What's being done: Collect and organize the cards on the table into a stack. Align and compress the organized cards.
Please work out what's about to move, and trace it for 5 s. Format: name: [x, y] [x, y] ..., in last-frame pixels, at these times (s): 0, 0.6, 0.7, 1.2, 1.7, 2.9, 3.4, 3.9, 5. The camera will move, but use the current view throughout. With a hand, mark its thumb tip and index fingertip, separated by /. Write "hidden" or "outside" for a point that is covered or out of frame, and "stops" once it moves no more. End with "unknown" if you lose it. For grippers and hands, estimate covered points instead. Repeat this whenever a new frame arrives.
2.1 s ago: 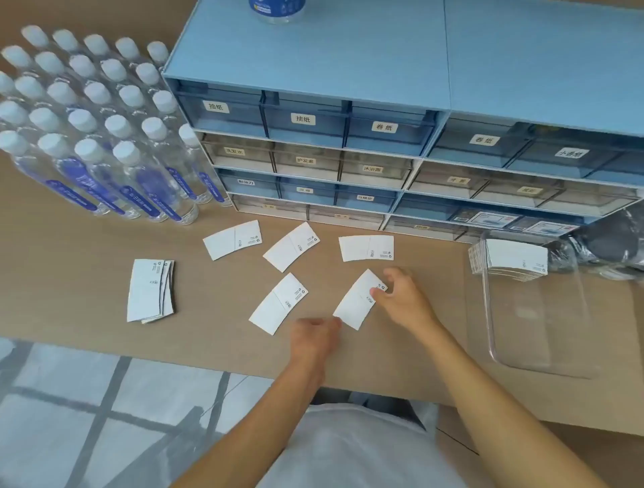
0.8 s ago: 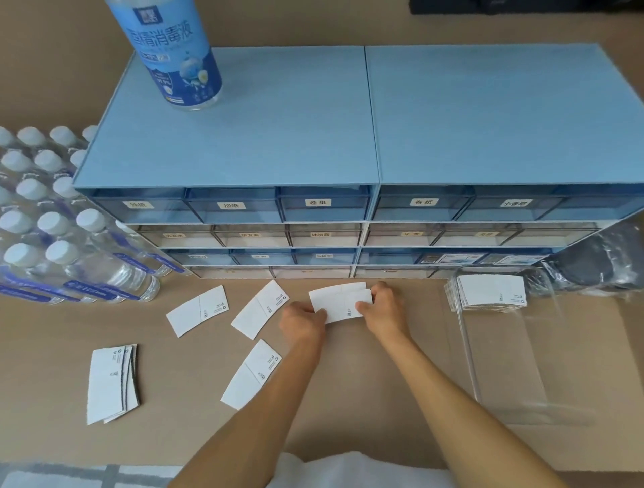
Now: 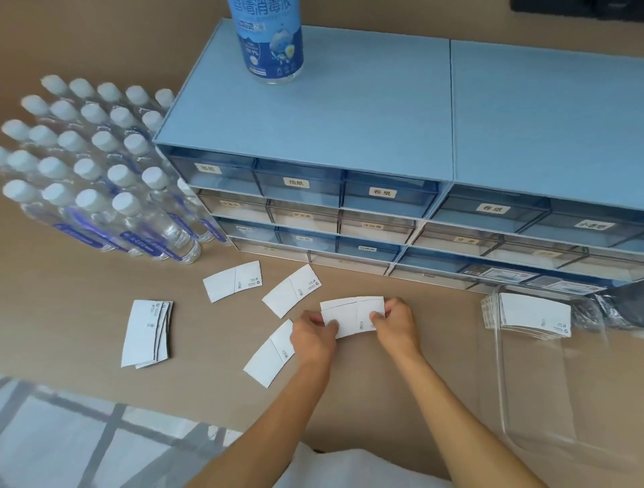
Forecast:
white curved card: [354, 317] [262, 347] [260, 347] [264, 343] [287, 301] [261, 309] [235, 268] [237, 273] [371, 347]
white curved card: [271, 354] [271, 354] [271, 354] [277, 364] [297, 321] [270, 332] hidden hidden hidden
white curved card: [232, 281] [232, 281] [232, 281] [232, 281] [232, 281] [232, 281] [241, 291] [241, 302] hidden
left hand: [331, 322]/[325, 320] [248, 364]/[241, 368] [245, 367]/[239, 368] [247, 368]/[239, 365] [269, 319]/[269, 319] [241, 323]/[235, 320] [212, 274]/[208, 276] [216, 278]/[208, 279] [345, 350]/[351, 333]
right hand: [375, 313]/[377, 314] [282, 327]/[290, 315] [279, 328]/[289, 317] [280, 331]/[293, 318] [305, 291]/[315, 283] [275, 310]/[285, 307] [245, 271]/[256, 268] [251, 276]/[259, 272] [386, 362]/[385, 345]

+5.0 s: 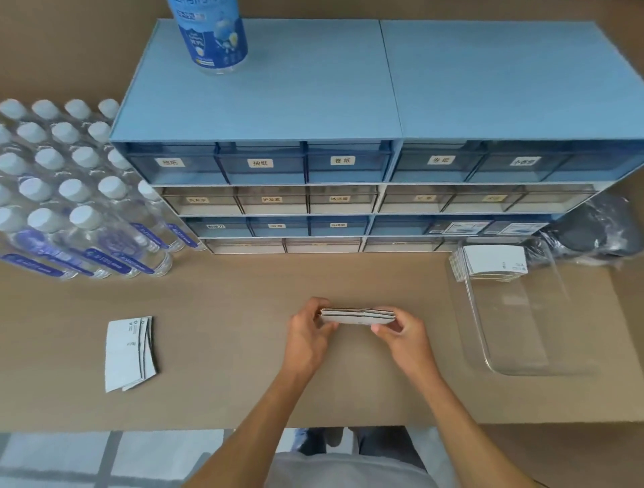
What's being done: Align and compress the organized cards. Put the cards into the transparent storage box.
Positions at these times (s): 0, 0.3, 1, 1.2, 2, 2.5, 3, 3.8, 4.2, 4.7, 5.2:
white curved card: [357, 317] [364, 319] [361, 319] [361, 318] [359, 325] [359, 323] [353, 324] [343, 327] [315, 326] [304, 325] [273, 329]
left hand: [333, 326]/[336, 308] [340, 327]/[340, 307] [349, 313]/[349, 307] [338, 307]/[351, 312] [341, 315]/[341, 322] [342, 307]/[353, 311] [335, 309]/[341, 327] [343, 320]/[339, 323] [302, 332]/[290, 313] [292, 324]/[273, 323] [263, 332]/[244, 338]
right hand: [374, 328]/[369, 312] [379, 328]/[376, 313] [383, 309]/[371, 310] [383, 310]/[373, 313] [385, 314]/[372, 323] [380, 308]/[366, 307] [374, 311]/[362, 319] [366, 315]/[356, 327] [328, 338]/[330, 313] [319, 328]/[326, 315] [287, 326]/[294, 313]

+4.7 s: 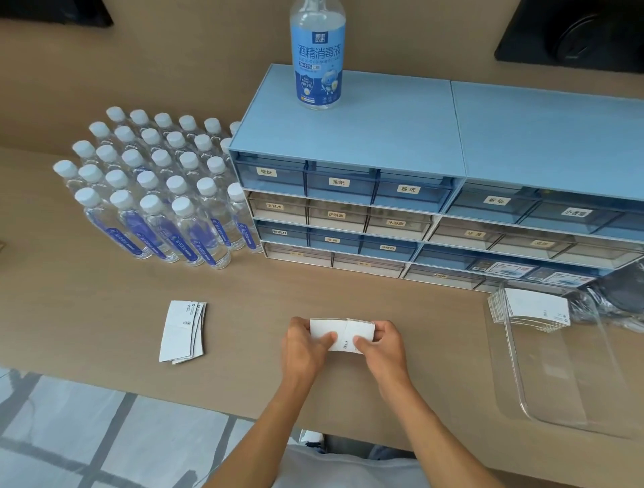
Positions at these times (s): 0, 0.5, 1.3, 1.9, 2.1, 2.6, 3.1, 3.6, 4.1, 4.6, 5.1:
white curved card: [342, 335] [313, 333] [164, 332] [170, 331] [175, 328] [269, 300] [396, 328] [401, 337] stops
small stack of white cards: [182, 331] [182, 331] [182, 331] [193, 330] [198, 327] [282, 316] hidden hidden hidden hidden hidden
left hand: [332, 332]/[314, 328] [304, 335]/[285, 337] [161, 336]/[161, 359] [166, 332]/[170, 359] [170, 329]/[177, 356] [268, 309]/[267, 312] [382, 342]/[378, 319] [400, 348]/[384, 308] [382, 321]/[392, 323] [382, 317]/[392, 310] [407, 351]/[401, 327]
right hand: [356, 341]/[363, 329] [326, 333]/[334, 323] [173, 313]/[175, 306] [172, 316]/[187, 295] [181, 315]/[193, 303] [277, 292]/[282, 284] [409, 345]/[416, 324] [404, 348]/[423, 322] [428, 332]/[415, 324] [429, 329]/[423, 313] [430, 324]/[415, 336]

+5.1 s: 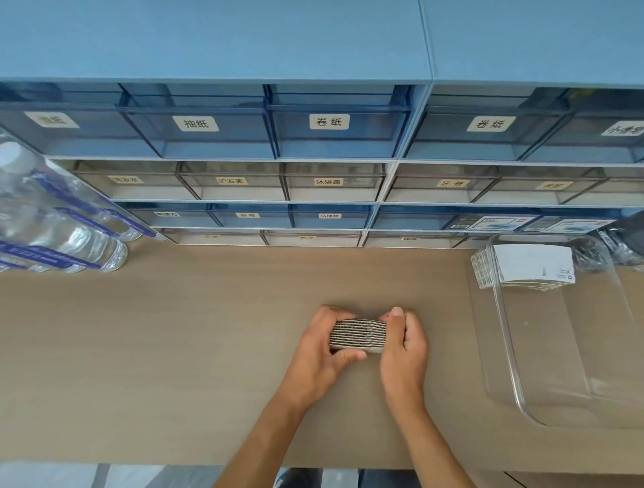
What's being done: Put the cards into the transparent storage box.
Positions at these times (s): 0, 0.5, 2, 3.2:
white curved card: [358, 335] [360, 329] [557, 308] [539, 305]
left hand: [370, 351]/[360, 320] [361, 335]/[356, 316] [578, 316]/[555, 328] [542, 309]/[550, 333]
right hand: [398, 310]/[382, 325] [394, 307]/[380, 321] [555, 319]/[543, 319] [530, 311]/[518, 325]

